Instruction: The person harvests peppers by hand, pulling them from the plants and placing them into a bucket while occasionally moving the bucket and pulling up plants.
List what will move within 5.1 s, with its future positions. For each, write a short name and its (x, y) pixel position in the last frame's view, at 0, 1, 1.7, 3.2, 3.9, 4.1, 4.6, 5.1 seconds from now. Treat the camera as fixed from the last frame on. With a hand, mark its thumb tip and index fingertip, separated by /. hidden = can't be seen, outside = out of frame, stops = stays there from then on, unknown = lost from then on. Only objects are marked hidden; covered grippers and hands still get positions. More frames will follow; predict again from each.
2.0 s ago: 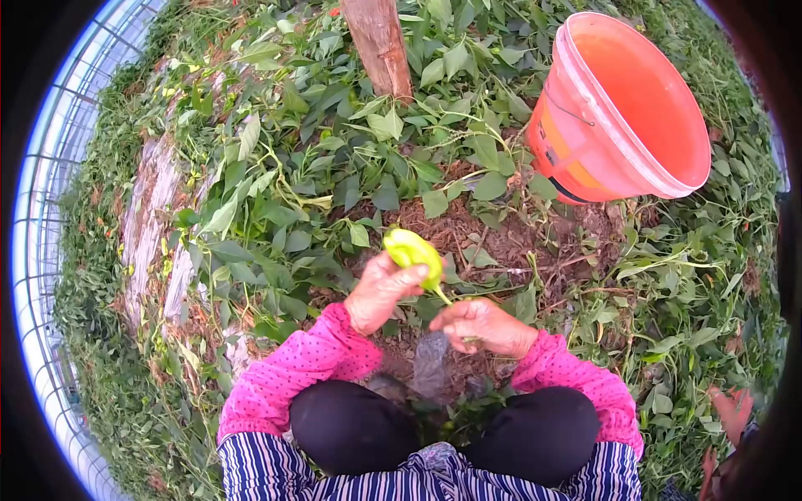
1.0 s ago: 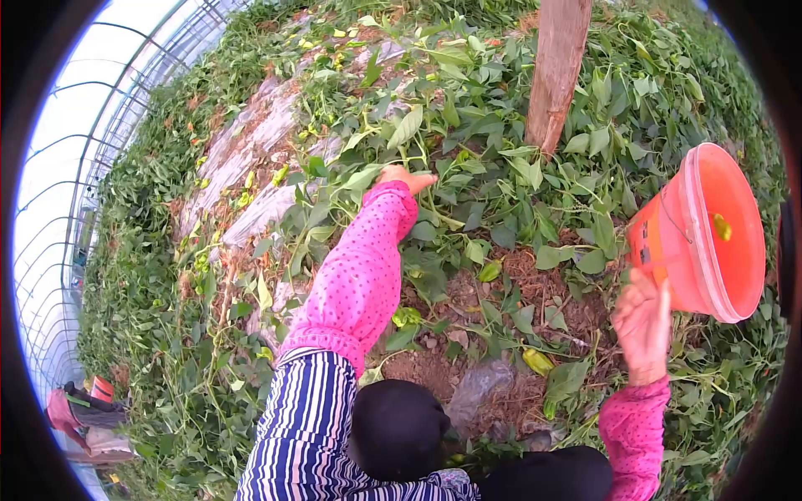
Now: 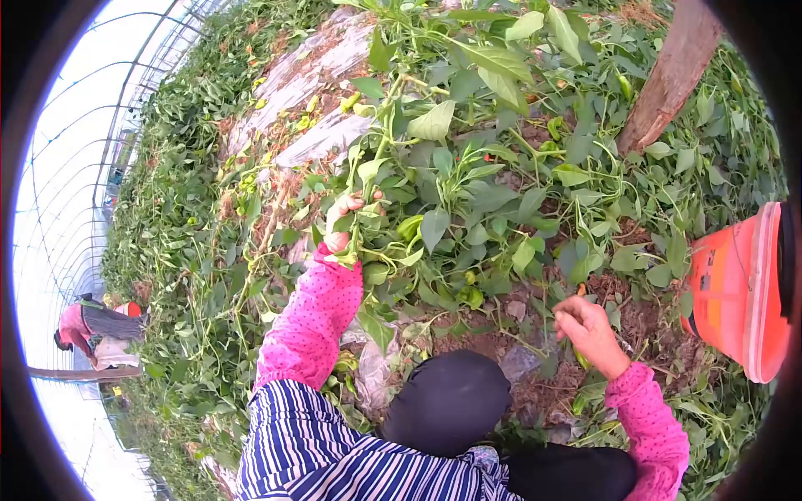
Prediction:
leafy pepper plant: (426, 163) (423, 159) (451, 157) (473, 149) (494, 184) (517, 215) (530, 252) (520, 254)
left hand: (354, 201)/(377, 192) (321, 134)/(341, 130) (333, 160)/(355, 155) (325, 281)/(332, 270) (387, 279)/(380, 253) (613, 356)/(635, 328) (585, 248)/(583, 220) (531, 267)/(532, 247)
right hand: (560, 318)/(557, 315) (686, 279)/(673, 264) (420, 252)/(433, 217) (548, 225)/(570, 206) (511, 284)/(515, 265) (484, 300)/(489, 280) (480, 318)/(482, 297) (477, 320)/(476, 301)

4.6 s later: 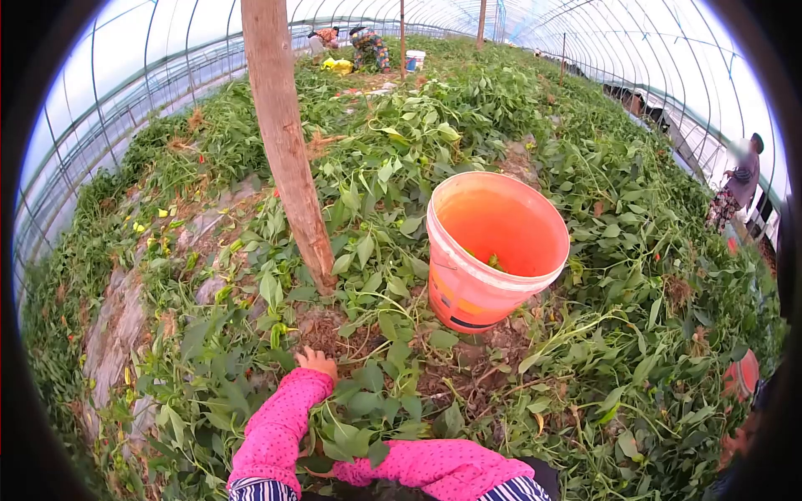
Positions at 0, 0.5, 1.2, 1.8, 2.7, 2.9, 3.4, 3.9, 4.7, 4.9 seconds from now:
leafy pepper plant: (307, 407) (303, 414) (244, 429) (203, 458) (212, 464) (215, 464) (217, 469) (221, 466) (214, 447) (192, 422)
plump light green pepper: hidden hidden hidden (211, 475) (211, 475) (211, 475) (211, 475) (236, 459) (259, 387) (244, 379)
left hand: (338, 374)/(324, 358) (316, 415)/(311, 402) (205, 430)/(206, 415) (208, 466)/(207, 450) (183, 447)/(193, 441) (185, 446)/(193, 439) (186, 447)/(194, 441) (210, 461)/(210, 447) (195, 466)/(204, 447) (181, 458)/(192, 433)
right hand: (303, 469)/(295, 457) (301, 472)/(292, 461) (280, 459)/(268, 461) (293, 450)/(296, 450) (281, 487)/(252, 475) outside/(278, 491) (264, 426)/(264, 422) (256, 465)/(257, 452) (285, 402)/(284, 393) (267, 399)/(267, 384)

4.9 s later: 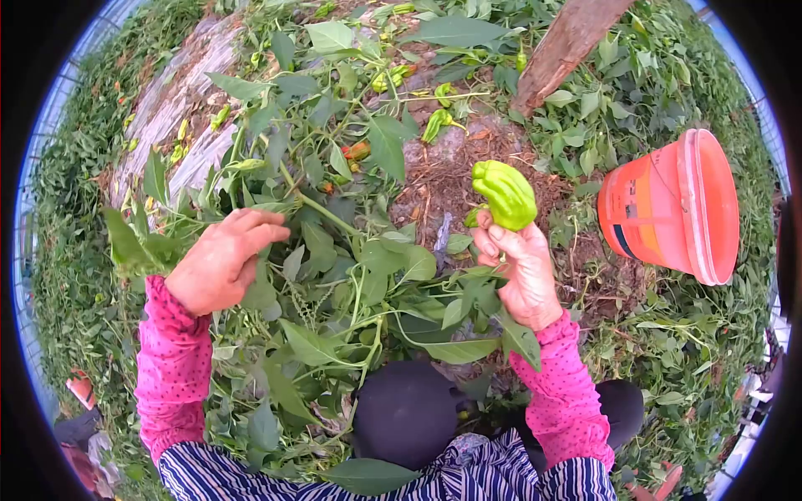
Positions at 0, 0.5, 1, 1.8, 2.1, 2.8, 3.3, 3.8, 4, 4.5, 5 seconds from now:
leafy pepper plant: (320, 244) (320, 244) (302, 237) (276, 267) (274, 257) (285, 230) (252, 236) (281, 240) (320, 210) (397, 233) (397, 233)
plump light green pepper: (505, 194) (479, 215) hidden hidden hidden hidden hidden hidden hidden hidden hidden
slender dark green pepper: hidden hidden hidden hidden hidden hidden hidden (541, 264) (683, 241) hidden hidden
left hand: (250, 274)/(288, 233) (481, 307)/(481, 313) (387, 337)/(396, 314) (288, 362)/(300, 345) (322, 358)/(333, 338) (399, 332)/(402, 302) (315, 377)/(315, 363) (326, 400)/(332, 377) (376, 349)/(387, 323) (498, 185)/(524, 170) (612, 22)/(642, 28)
right hand: (493, 231)/(492, 204) (476, 249)/(473, 207) (738, 191)/(742, 187) (345, 311)/(331, 297) (364, 308)/(350, 295) (414, 336)/(405, 323) (493, 342)/(498, 321) (537, 269)/(533, 255) (699, 222)/(693, 207) (727, 258)/(730, 257) (709, 401)/(711, 399)

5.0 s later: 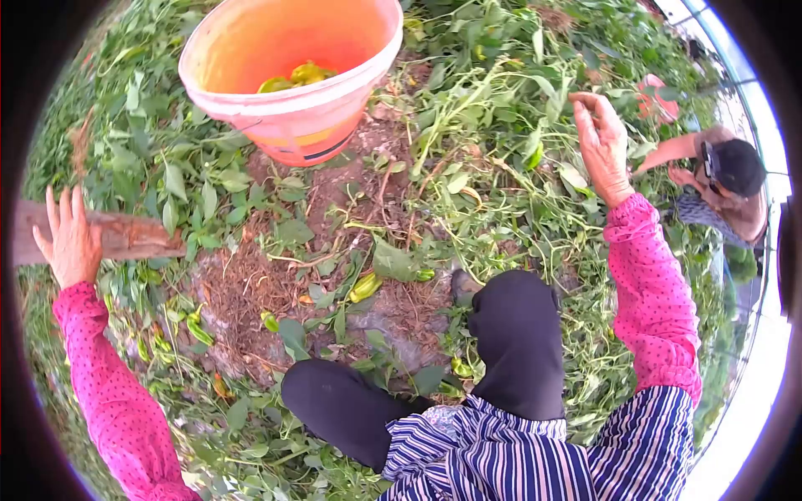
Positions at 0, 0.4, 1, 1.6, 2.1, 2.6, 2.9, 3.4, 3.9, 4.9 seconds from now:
orange plastic bucket: (293, 73) (293, 73) (293, 73) (293, 73) (293, 73) (293, 73) (293, 73) (291, 67) (294, 65) outside
long pointed green pepper: (534, 155) (534, 155) (534, 155) (549, 150) (544, 171) (534, 67) (256, 91) (256, 91) (256, 91) hidden
left hand: (77, 236)/(72, 188) (74, 251)/(75, 205) (67, 245)/(76, 207) (70, 244)/(76, 209) (71, 249)/(72, 217) (76, 246)/(74, 222) (79, 248)/(75, 221) (87, 227)/(81, 203) (87, 223)/(83, 204) outside
right hand: (575, 108)/(574, 101) (555, 260)/(554, 263) (536, 163)/(543, 162) (554, 115)/(548, 118) (550, 141)/(546, 143) (580, 32)/(562, 27) outside (363, 6)/(369, 2) (369, 13)/outside outside

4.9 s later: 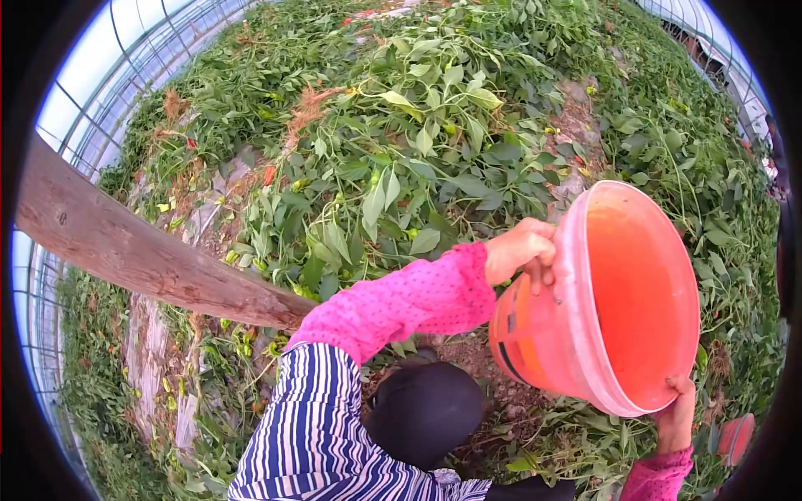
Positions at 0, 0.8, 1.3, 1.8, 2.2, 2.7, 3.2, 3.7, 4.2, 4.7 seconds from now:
orange plastic bucket: (599, 304) (582, 148) (582, 159) stops
long curved green pepper: hidden hidden (465, 273) (486, 336) (495, 338) (506, 312) (481, 293) (477, 293) (598, 230) hidden
small light green pepper: hidden (490, 280) (490, 280) (490, 280) (509, 272) (476, 279) (479, 292) (531, 282) (606, 264) hidden
broad-leaved pepper plant: (388, 200) (409, 207) (407, 190) stops
left hand: (550, 257)/(563, 265) (406, 241)/(410, 230) (439, 282)/(444, 275) (473, 277)/(481, 273) (492, 278)/(499, 276) (461, 274)/(469, 280) (464, 284)/(475, 278) (465, 297)/(473, 286) (468, 297)/(484, 288) (518, 265)/(512, 255)
right hand: (673, 377)/(665, 361) (605, 137)/(603, 151) (490, 248)/(493, 249) (472, 336)/(480, 331) (493, 322)/(492, 328) (502, 298)/(504, 300) (476, 298)/(487, 277) (473, 298)/(491, 286) (586, 238)/(612, 222) (586, 194)/(592, 179)

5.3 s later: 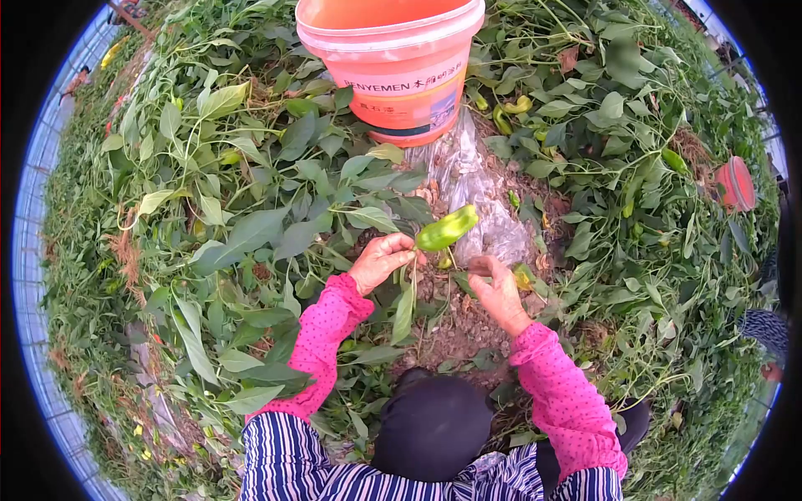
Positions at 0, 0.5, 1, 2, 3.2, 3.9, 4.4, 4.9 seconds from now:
long light green pepper: (447, 228) (449, 252) (459, 245) (520, 277) hidden hidden hidden hidden
broad-leaved pepper plant: (251, 263) (251, 263) (251, 263) (251, 263) (251, 263) (267, 274) (291, 292) (283, 287)
left hand: (412, 253)/(416, 252) (405, 284)/(410, 272) (401, 281)/(408, 266) (390, 326)/(382, 322) (262, 285)/(243, 261) (255, 332)/(255, 315) (247, 308)/(246, 299) (241, 311)/(237, 298)
right hand: (471, 278)/(472, 261) (421, 273)/(427, 248) (446, 249)/(440, 242) (485, 298)/(506, 267) (392, 282)/(393, 272) (632, 352)/(628, 355) (645, 426)/(636, 433) (588, 393)/(565, 409)

